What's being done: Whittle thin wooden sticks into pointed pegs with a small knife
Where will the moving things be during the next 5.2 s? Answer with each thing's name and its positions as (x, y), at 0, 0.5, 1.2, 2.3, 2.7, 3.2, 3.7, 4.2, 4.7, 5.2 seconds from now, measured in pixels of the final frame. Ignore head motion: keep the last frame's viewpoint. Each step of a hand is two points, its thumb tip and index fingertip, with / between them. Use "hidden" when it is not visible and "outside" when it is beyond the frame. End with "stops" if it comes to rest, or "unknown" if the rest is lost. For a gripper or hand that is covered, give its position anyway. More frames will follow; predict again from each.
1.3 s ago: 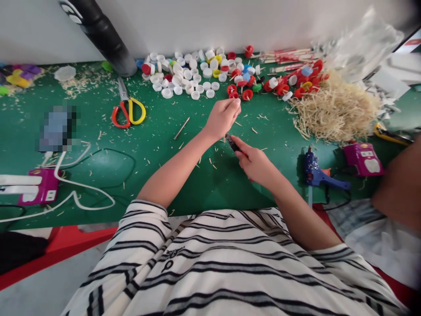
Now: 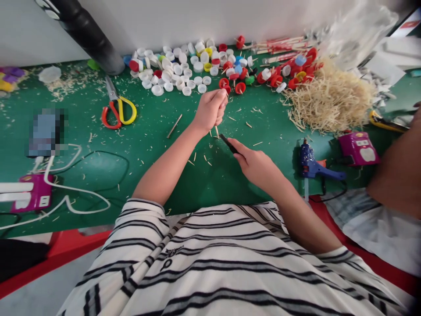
red and black utility knife: (232, 147) (227, 134) (230, 142) (228, 142) (226, 141) (229, 148) (231, 143) (228, 135) (229, 141) (228, 139)
left hand: (221, 74)/(221, 106) (232, 80)/(228, 107) (234, 80)/(227, 107) (242, 88)/(233, 110) (236, 84)/(231, 107) (254, 92)/(239, 116) (239, 86)/(235, 108) (238, 84)/(230, 107) (233, 83)/(225, 106) (242, 89)/(233, 108)
right hand: (237, 155)/(229, 139) (236, 144)/(224, 129) (235, 150)/(227, 134) (234, 150)/(228, 133) (232, 148)/(225, 131) (234, 152)/(226, 138) (238, 148)/(229, 133) (235, 143)/(225, 130) stops

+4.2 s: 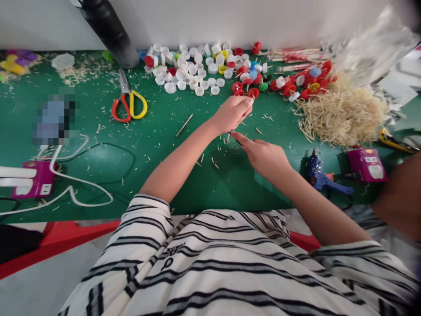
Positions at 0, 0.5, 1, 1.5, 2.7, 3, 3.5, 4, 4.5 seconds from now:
red and black utility knife: (238, 140) (239, 145) (238, 143) (238, 149) (241, 147) (240, 146) (241, 148) stops
left hand: (257, 90)/(245, 112) (252, 89)/(239, 110) (260, 95)/(247, 113) (251, 94)/(241, 111) (252, 100)/(246, 115) (249, 100)/(245, 114) (252, 101)/(247, 114) (264, 107)/(257, 121) (261, 104)/(253, 118)
right hand: (244, 148)/(235, 134) (244, 152)/(237, 137) (244, 149)/(237, 134) (245, 156)/(238, 140) (246, 153)/(239, 137) (245, 150)/(237, 134) (246, 156)/(240, 140) stops

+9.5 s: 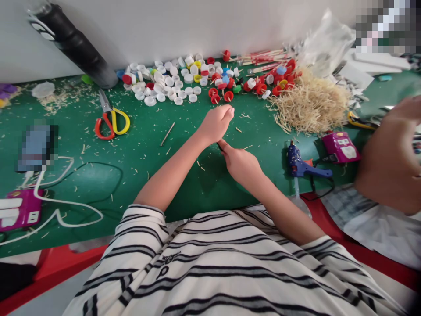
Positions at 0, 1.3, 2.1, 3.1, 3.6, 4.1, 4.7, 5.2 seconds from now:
red and black utility knife: (222, 148) (220, 150) (222, 153) (218, 146) (219, 148) (224, 161) (223, 159) (222, 157)
left hand: (235, 105)/(225, 121) (235, 102)/(223, 120) (239, 102)/(227, 122) (231, 99)/(221, 119) (232, 100)/(222, 119) (221, 97)/(218, 115) (222, 99)/(217, 115) (214, 112)/(220, 117)
right hand: (226, 153)/(220, 137) (227, 154)/(218, 137) (229, 160)/(218, 142) (223, 151)/(215, 135) (224, 153)/(216, 138) (231, 168)/(222, 153) (228, 165)/(220, 150) (227, 163)/(219, 149)

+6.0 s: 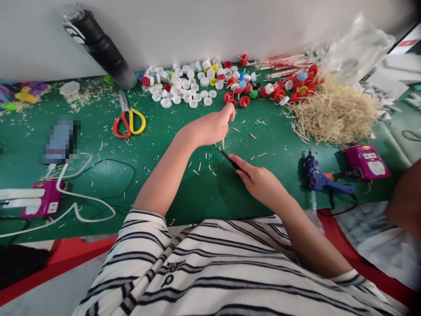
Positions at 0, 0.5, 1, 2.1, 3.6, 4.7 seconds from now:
red and black utility knife: (234, 164) (241, 155) (239, 147) (237, 149) (242, 144) (239, 147)
left hand: (224, 125)/(230, 123) (224, 134)/(229, 127) (223, 130)/(227, 128) (220, 125)/(226, 124) stops
right hand: (240, 171)/(230, 155) (248, 162)/(235, 149) (247, 151)/(231, 140) (242, 154)/(229, 140) (245, 151)/(233, 137) (242, 153)/(232, 137)

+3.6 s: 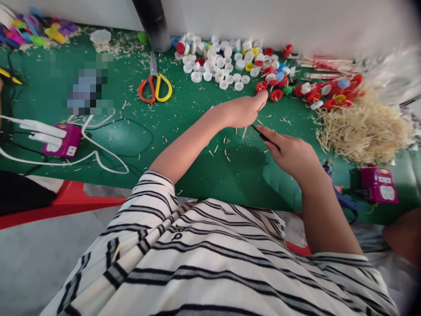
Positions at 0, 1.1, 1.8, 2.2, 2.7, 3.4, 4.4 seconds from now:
red and black utility knife: (264, 137) (261, 139) (258, 141) (261, 140) (251, 149) (256, 149) (279, 149)
right hand: (266, 144)/(257, 127) (262, 145)/(256, 127) (261, 146)/(254, 130) (260, 145)/(256, 126) (257, 154)/(250, 140) (256, 153)/(250, 138) (281, 142)/(269, 140)

